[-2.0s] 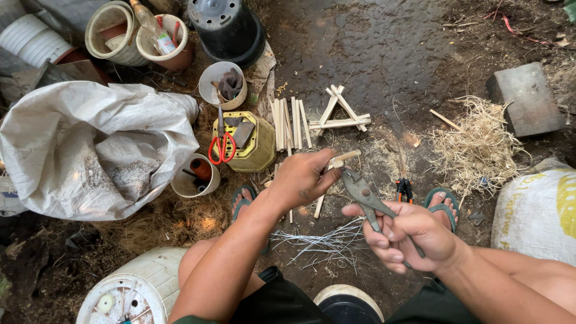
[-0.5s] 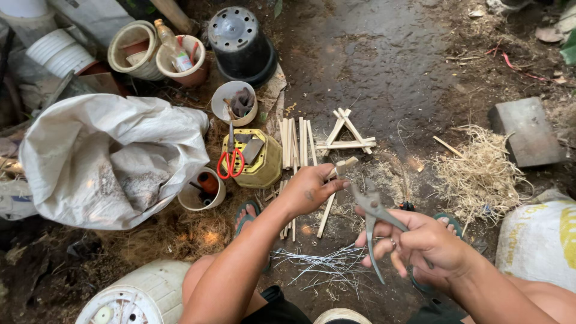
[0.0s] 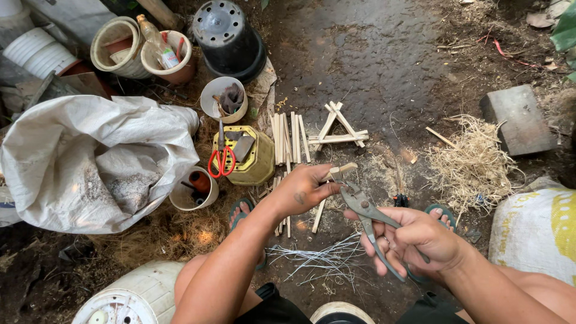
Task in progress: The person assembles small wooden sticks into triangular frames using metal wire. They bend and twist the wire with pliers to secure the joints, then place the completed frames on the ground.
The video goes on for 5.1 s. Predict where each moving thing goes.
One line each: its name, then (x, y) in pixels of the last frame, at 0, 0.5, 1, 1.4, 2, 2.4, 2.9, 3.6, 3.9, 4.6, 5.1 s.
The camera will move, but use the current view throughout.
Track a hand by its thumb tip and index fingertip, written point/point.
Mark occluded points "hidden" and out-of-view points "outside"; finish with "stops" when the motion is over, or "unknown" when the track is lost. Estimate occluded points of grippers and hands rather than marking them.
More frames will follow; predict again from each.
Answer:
left hand: (341, 189)/(340, 181) (340, 190)/(340, 182) (342, 190)/(344, 178) (341, 189)/(342, 178) (339, 190)/(340, 179) (338, 189)/(337, 182) (335, 191)/(330, 187) (340, 185)/(340, 181) (341, 188)/(344, 179) (341, 188)/(338, 181) (340, 185)/(333, 183)
right hand: (396, 244)/(349, 216) (392, 243)/(348, 212) (392, 244)/(348, 210) (392, 244)/(347, 211) (392, 244)/(346, 210) (385, 240)/(353, 222) (387, 224)/(370, 194) (396, 244)/(360, 211) (390, 243)/(348, 212) (382, 238)/(360, 218) (378, 235)/(359, 206)

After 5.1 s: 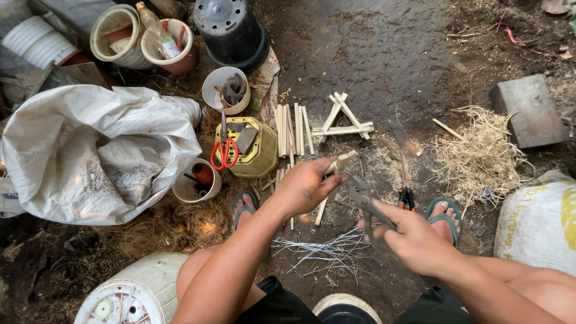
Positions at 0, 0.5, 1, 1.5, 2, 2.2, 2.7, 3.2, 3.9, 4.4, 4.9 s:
grey metal pliers: (369, 205) (375, 209) (375, 204) (367, 189) (374, 211) (374, 209) (374, 204) (369, 190) (375, 198) (359, 204) (359, 204)
orange and black wire cutters: (406, 197) (406, 197) (406, 197) (406, 197) (406, 197) (406, 197) (406, 197) (406, 197) (406, 197) (415, 183) (420, 185)
pair of wooden sticks tied with wire: (335, 165) (340, 168) (339, 167) (338, 168) (337, 165) (339, 168) (337, 166) (337, 170) (325, 159) (317, 160) (319, 166)
left hand: (342, 180)/(334, 178) (346, 186)/(337, 183) (345, 185)/(340, 177) (345, 186)/(335, 184) (347, 185)/(346, 175) (346, 187)/(342, 179) (344, 184)/(341, 178) (341, 184)/(332, 181) (335, 158)/(328, 161) (299, 134)/(322, 144) (284, 133)/(323, 149)
right hand: (380, 231)/(361, 201) (398, 242)/(353, 208) (394, 236)/(361, 209) (399, 215)/(373, 175) (399, 240)/(360, 208) (396, 239)/(357, 206) (386, 232)/(362, 208) (400, 215)/(372, 178) (371, 210)/(383, 203) (396, 203)/(420, 199) (409, 198)/(418, 209)

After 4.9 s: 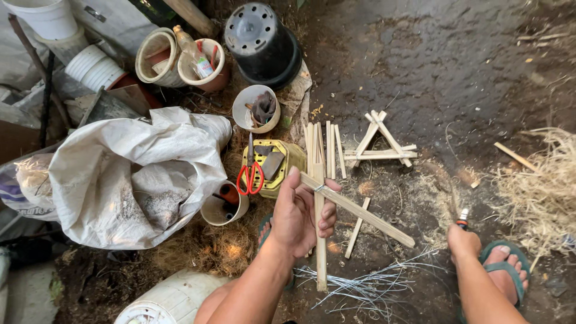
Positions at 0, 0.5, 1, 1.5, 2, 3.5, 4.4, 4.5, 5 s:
orange and black wire cutters: (462, 221) (482, 201) outside (330, 320) (334, 307) outside outside outside outside
pair of wooden sticks tied with wire: (329, 209) (331, 203) (339, 204) (352, 204) (356, 207) (340, 209) (344, 204) (346, 202) (348, 200)
left hand: (291, 170)/(336, 188) (299, 167)/(344, 182) (312, 171)/(353, 184) (336, 179)/(372, 184) (341, 179)/(370, 184) (317, 182)/(359, 192) (321, 179)/(357, 208) (319, 181)/(359, 203) (320, 181)/(359, 201)
right hand: (451, 225)/(462, 238) (470, 183)/(471, 152) (394, 263)/(388, 228) (388, 258)/(386, 204) (391, 250)/(388, 228) (381, 251)/(396, 216) (391, 263)/(402, 221) stops

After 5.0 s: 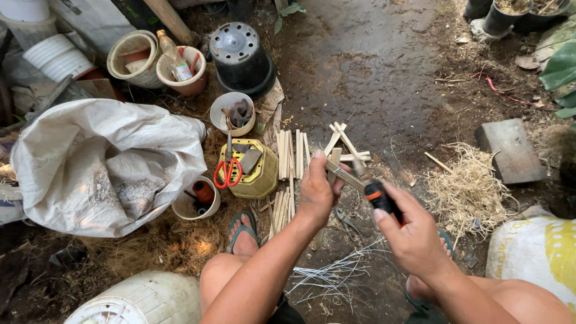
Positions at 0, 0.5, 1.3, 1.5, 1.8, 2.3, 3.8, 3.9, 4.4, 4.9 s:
orange and black wire cutters: (378, 196) (375, 199) (369, 201) (371, 196) (365, 203) (384, 192) (371, 208) (377, 205) (421, 182) (405, 186)
pair of wooden sticks tied with wire: (337, 173) (333, 171) (329, 185) (328, 184) (325, 186) (328, 186) (323, 193) (325, 190) (329, 171) (320, 169)
left hand: (316, 155)/(344, 175) (315, 155)/(342, 173) (310, 155)/(336, 176) (309, 154)/(335, 177) (306, 153)/(338, 174) (304, 158)/(335, 176) (299, 162)/(333, 181) (308, 156)/(329, 193) (348, 188)/(340, 165) (320, 166)/(321, 174)
right hand: (375, 214)/(380, 186) (373, 214)/(378, 182) (363, 217)/(378, 182) (369, 216)/(385, 182) (362, 219)/(375, 184) (373, 211)/(395, 175) (362, 221)/(374, 188) (370, 217)/(380, 184) (430, 176)/(414, 175) (408, 180)/(401, 184)

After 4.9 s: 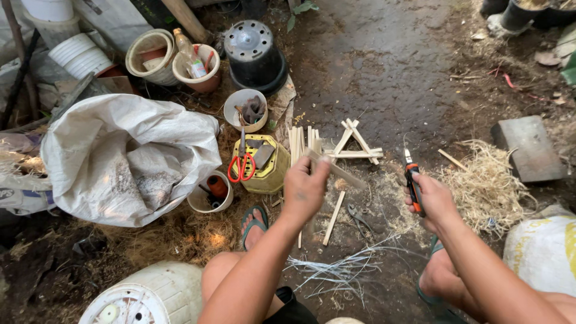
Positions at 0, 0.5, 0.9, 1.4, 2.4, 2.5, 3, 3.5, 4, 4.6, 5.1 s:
orange and black wire cutters: (412, 180) (401, 196) (403, 196) (398, 196) (399, 210) stops
pair of wooden sticks tied with wire: (326, 164) (291, 149) (273, 145) (290, 147) (307, 169) (309, 165) (295, 165) (302, 180) (321, 207) (331, 199) (321, 211)
single wooden stick: (334, 218) (334, 218) (334, 218) (334, 218) (334, 218) (334, 218) (329, 204) (347, 180) (386, 163) (359, 205) (356, 195)
left hand: (325, 160)/(326, 168) (268, 145)/(271, 133) (249, 147)/(254, 143) (250, 150)/(279, 153) (288, 168)/(297, 154) (294, 174)/(297, 153) (270, 167)/(292, 153) (289, 187)/(303, 169) (312, 208)/(331, 186) (330, 198)/(332, 186) (335, 186)/(339, 178)
right hand: (417, 174)/(410, 179) (393, 214)/(412, 205) (395, 219)/(412, 211) (389, 220)/(401, 213) (331, 242)/(333, 234) (337, 238)/(335, 233) (329, 236)/(322, 226) (359, 209)/(359, 208) (379, 200)/(371, 203) (356, 220)/(355, 222) (359, 213)/(356, 214)

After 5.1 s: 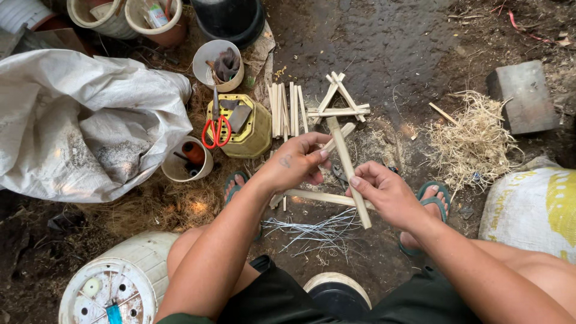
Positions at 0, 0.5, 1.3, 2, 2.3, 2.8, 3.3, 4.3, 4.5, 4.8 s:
pair of wooden sticks tied with wire: (313, 180) (306, 187) (298, 184) stops
single wooden stick: (349, 172) (342, 173) (329, 156) (328, 156) (328, 154) (329, 153) (330, 153) (329, 157) (329, 160) (325, 158)
left hand: (329, 153)/(334, 143) (334, 140)/(330, 148) (305, 120)/(305, 131) (309, 123)/(308, 130) (304, 121)/(303, 129) (309, 122)/(305, 127) (313, 124)/(307, 132) (319, 131)/(312, 134) (318, 131)/(310, 134) (316, 128)/(308, 133)
right hand: (355, 180)/(352, 181) (352, 182)/(348, 186) (367, 201)/(352, 178) (367, 197)/(353, 177) (377, 185)/(359, 168) (371, 191)/(359, 169) (373, 190)/(360, 168) (371, 194)/(356, 174) stops

